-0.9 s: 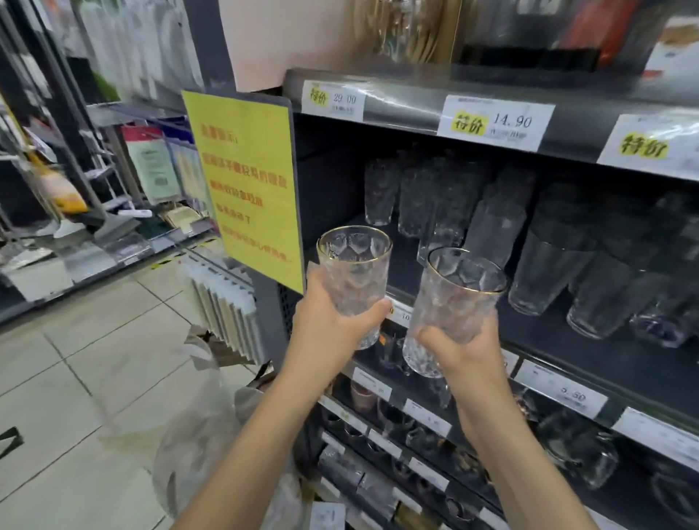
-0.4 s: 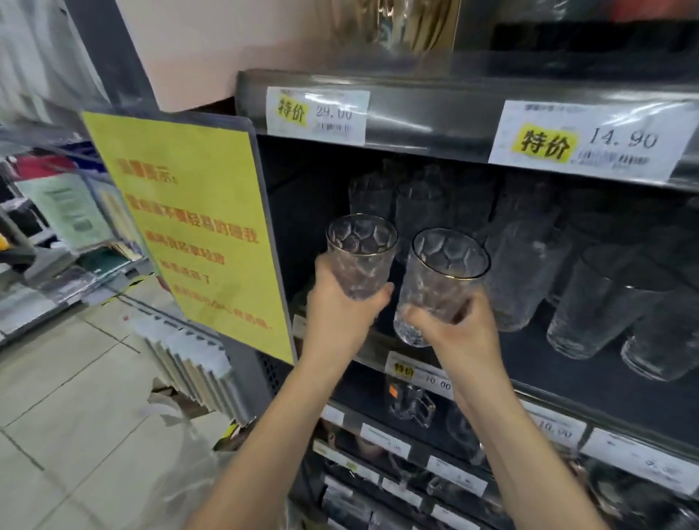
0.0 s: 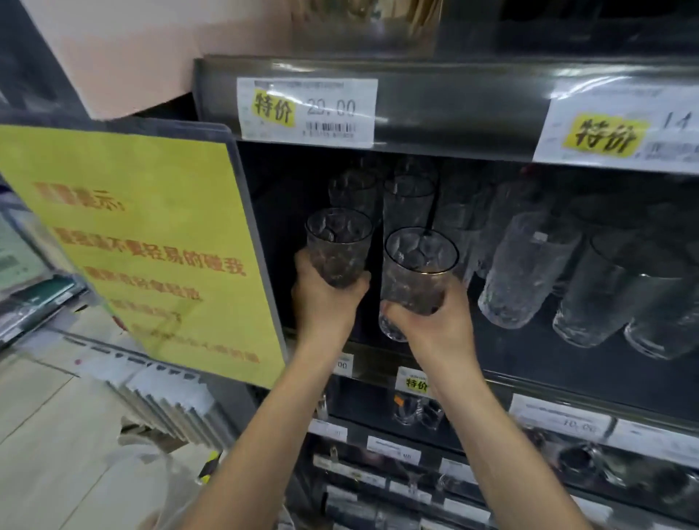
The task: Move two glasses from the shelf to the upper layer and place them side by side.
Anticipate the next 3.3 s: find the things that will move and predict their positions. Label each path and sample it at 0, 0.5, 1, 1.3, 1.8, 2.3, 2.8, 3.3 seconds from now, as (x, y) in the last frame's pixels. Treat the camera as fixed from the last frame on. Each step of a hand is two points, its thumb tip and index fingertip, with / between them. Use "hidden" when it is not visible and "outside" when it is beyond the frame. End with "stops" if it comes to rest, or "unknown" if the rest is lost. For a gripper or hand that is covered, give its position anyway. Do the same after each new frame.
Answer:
gold-rimmed textured glass: (339, 249) (325, 250) (333, 239) stops
gold-rimmed textured glass: (415, 281) (397, 265) (397, 257) (399, 252) (399, 248) stops
left hand: (366, 273)/(330, 252) (355, 272)/(320, 247) (358, 262)/(323, 243) (357, 260)/(322, 241) (348, 259)/(328, 237) (346, 259)/(330, 238) (346, 261)/(332, 240) (344, 264)/(329, 247)
right hand: (382, 305)/(405, 278) (371, 283)/(419, 260) (374, 276)/(417, 267) (380, 271)/(415, 272) (382, 268)/(415, 262) (382, 265)/(417, 263) (383, 265)/(419, 259) (406, 280)/(414, 270)

